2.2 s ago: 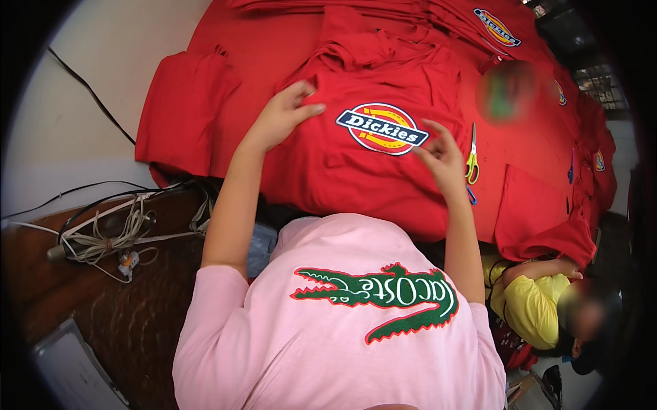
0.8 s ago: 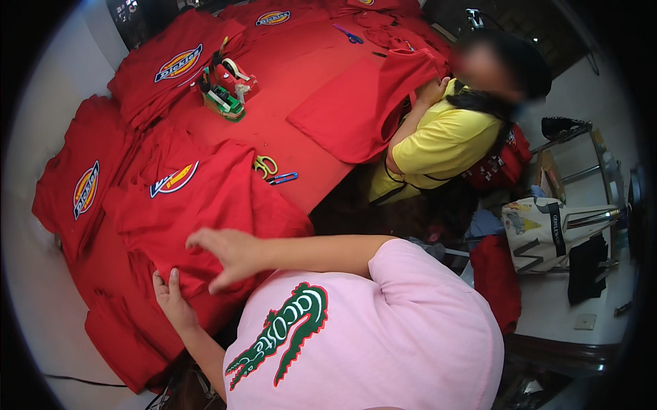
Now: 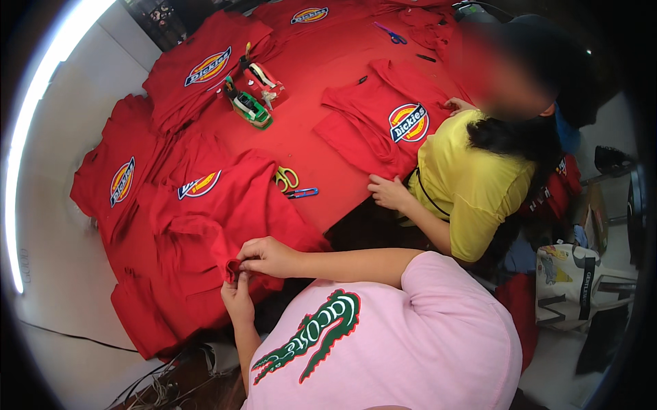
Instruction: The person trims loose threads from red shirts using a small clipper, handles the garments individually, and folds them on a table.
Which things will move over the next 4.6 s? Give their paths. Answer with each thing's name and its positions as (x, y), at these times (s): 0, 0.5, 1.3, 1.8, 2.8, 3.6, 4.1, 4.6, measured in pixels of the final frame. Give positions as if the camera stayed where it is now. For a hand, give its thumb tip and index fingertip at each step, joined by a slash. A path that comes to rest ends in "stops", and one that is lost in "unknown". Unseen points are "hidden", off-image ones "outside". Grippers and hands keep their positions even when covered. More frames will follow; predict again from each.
red Dickies sleeveless shirt: (216, 220) (213, 223) (213, 227) (184, 220) (164, 223) (206, 240) (209, 237) (204, 229)
left hand: (242, 271)/(240, 262) (242, 267)/(235, 262) (186, 273)/(179, 271) (107, 337)/(101, 326) (150, 330)/(139, 315) (216, 292)/(207, 281) (202, 278)/(181, 276) (192, 301)/(191, 304)
right hand: (245, 266)/(239, 263) (241, 261)/(240, 259) (214, 237)/(217, 230) (283, 95)/(263, 85) (302, 160)/(281, 160) (250, 243)/(233, 225) (246, 210)/(237, 190) (257, 222)/(251, 207)

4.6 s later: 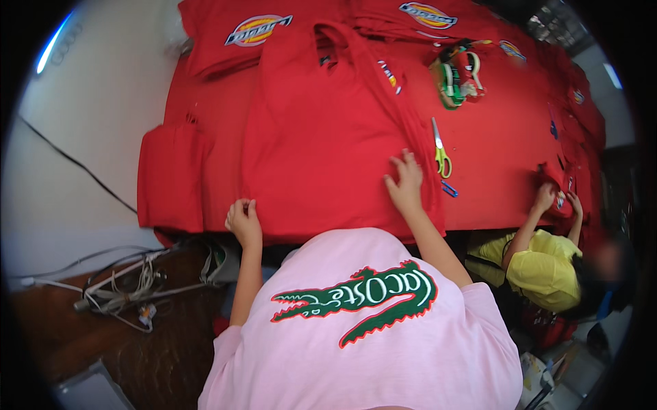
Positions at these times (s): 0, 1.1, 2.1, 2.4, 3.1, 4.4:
red Dickies sleeveless shirt: (328, 143) (206, 145) (342, 151) (336, 160) (348, 160) (410, 162)
left hand: (252, 203)/(247, 205) (254, 92)/(250, 80) (321, 178)/(315, 155) (293, 171)/(277, 149) (296, 215)/(292, 207) (264, 171)/(256, 148)
right hand: (386, 177)/(391, 160) (399, 264)/(365, 208) (339, 207)/(328, 184) (381, 162)/(386, 136) (401, 212)/(404, 207) (601, 271)/(606, 247)

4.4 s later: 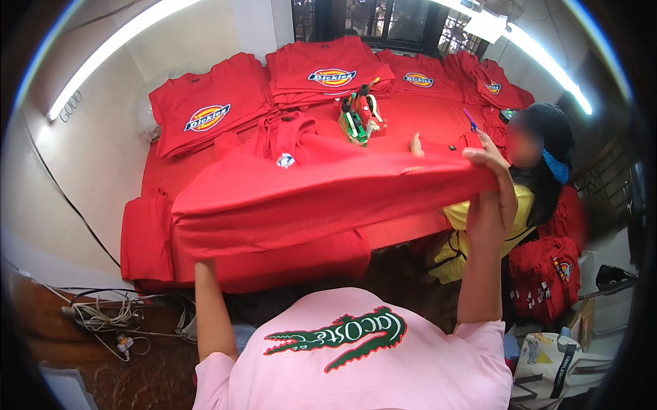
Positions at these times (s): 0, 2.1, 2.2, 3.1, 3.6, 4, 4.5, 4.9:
red Dickies sleeveless shirt: (323, 195) (266, 99) (265, 193) (285, 243) (288, 251) (279, 225) (281, 215) (279, 211)
left hand: (212, 215)/(206, 199) (32, 238)/(28, 225) (135, 296)/(134, 295) (221, 339)/(223, 340) (219, 342)/(221, 342) (221, 324)/(221, 322) (214, 217)/(206, 215) (211, 241)/(206, 231)
right hand: (485, 173)/(473, 150) (549, 108)/(547, 92) (447, 212)/(440, 202) (394, 299)/(389, 298) (394, 309)/(389, 307) (391, 286)/(386, 283) (350, 190)/(355, 183) (351, 206)/(358, 206)

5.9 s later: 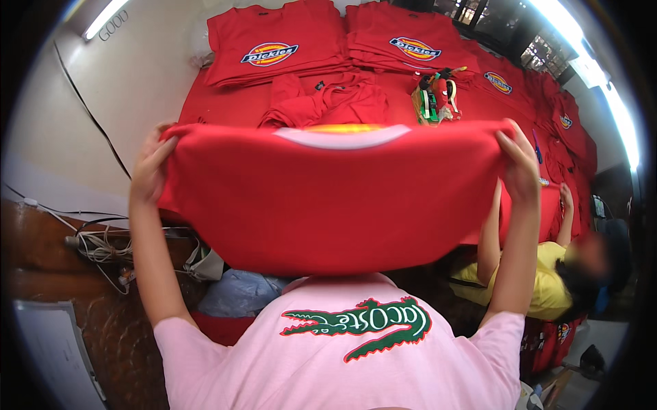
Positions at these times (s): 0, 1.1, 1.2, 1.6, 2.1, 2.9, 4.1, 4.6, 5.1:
red Dickies sleeveless shirt: (334, 184) (320, 199) (322, 200) (317, 194) (328, 180) (325, 170) (327, 154) (332, 172) (332, 172)
small red bottle with white nozzle: hidden hidden hidden hidden hidden hidden (412, 73) (377, 87) (409, 118)
left hand: (173, 138)/(176, 121) (234, 226)/(234, 219) (256, 213)/(256, 206) (288, 173)/(273, 149) (338, 159)/(337, 154) (359, 145)/(364, 147) (352, 163)/(359, 162) (357, 108)/(360, 100) (405, 128)/(409, 127)
right hand: (504, 136)/(497, 118) (424, 218)/(426, 207) (405, 206)/(402, 194) (356, 179)/(351, 155) (390, 156)/(392, 158) (386, 149)/(384, 150) (406, 81)/(417, 91) (379, 110)/(389, 101) (404, 148)/(413, 139)

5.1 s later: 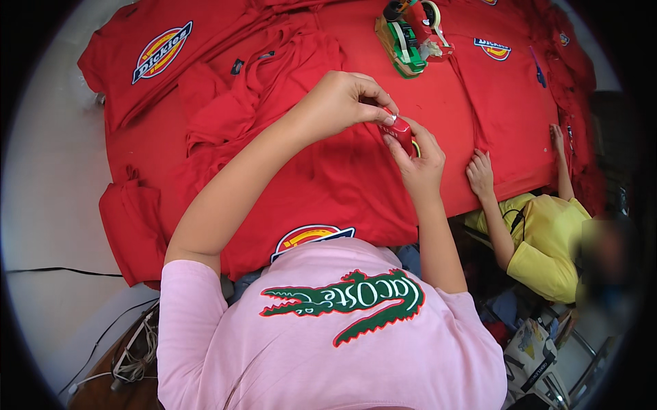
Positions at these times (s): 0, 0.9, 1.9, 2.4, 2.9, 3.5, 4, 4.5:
red Dickies sleeveless shirt: (313, 195) (313, 195) (285, 203) (283, 203) (280, 201) (282, 201) (298, 198) (294, 201)
small red bottle with white nozzle: (398, 130) (400, 130) (335, 185) (339, 184) (329, 196) (331, 188) (410, 95) (414, 87)
left hand: (387, 117)/(393, 111) (333, 136)/(343, 138) (334, 193)/(343, 167) (326, 185)/(337, 170) (330, 193)/(330, 170) (333, 195)/(333, 171) (318, 179)/(327, 171) (319, 163)/(335, 155)
right hand: (389, 138)/(401, 121) (397, 139)/(400, 122) (382, 168)/(356, 150) (390, 169)/(362, 150) (376, 175)/(350, 160) (376, 169)/(350, 151) (405, 94)/(412, 80) (410, 91)/(435, 75)

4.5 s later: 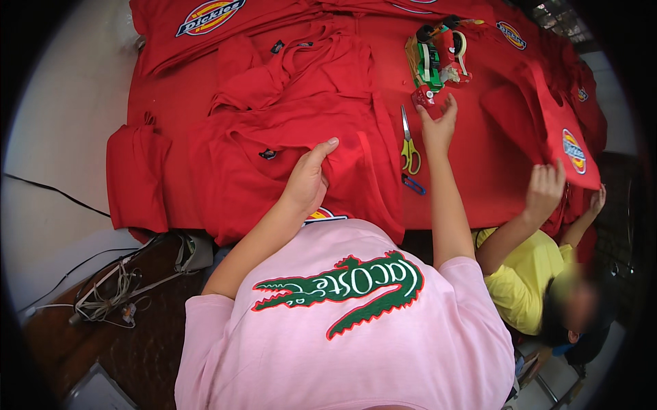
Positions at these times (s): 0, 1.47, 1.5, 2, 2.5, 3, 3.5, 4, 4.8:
left hand: (331, 140)/(346, 139) (333, 129)/(338, 139) (336, 129)/(339, 139) (329, 128)/(333, 138) (326, 123)/(329, 143) (351, 139)/(353, 135) (338, 132)/(343, 142) (334, 132)/(341, 144) (333, 133)/(339, 146)
right hand: (423, 105)/(449, 96) (329, 145)/(341, 154) (335, 139)/(346, 148) (331, 151)/(344, 160) (367, 140)/(359, 148) (364, 130)/(365, 143) (335, 153)/(345, 159) (336, 145)/(346, 147) (336, 141)/(344, 141)

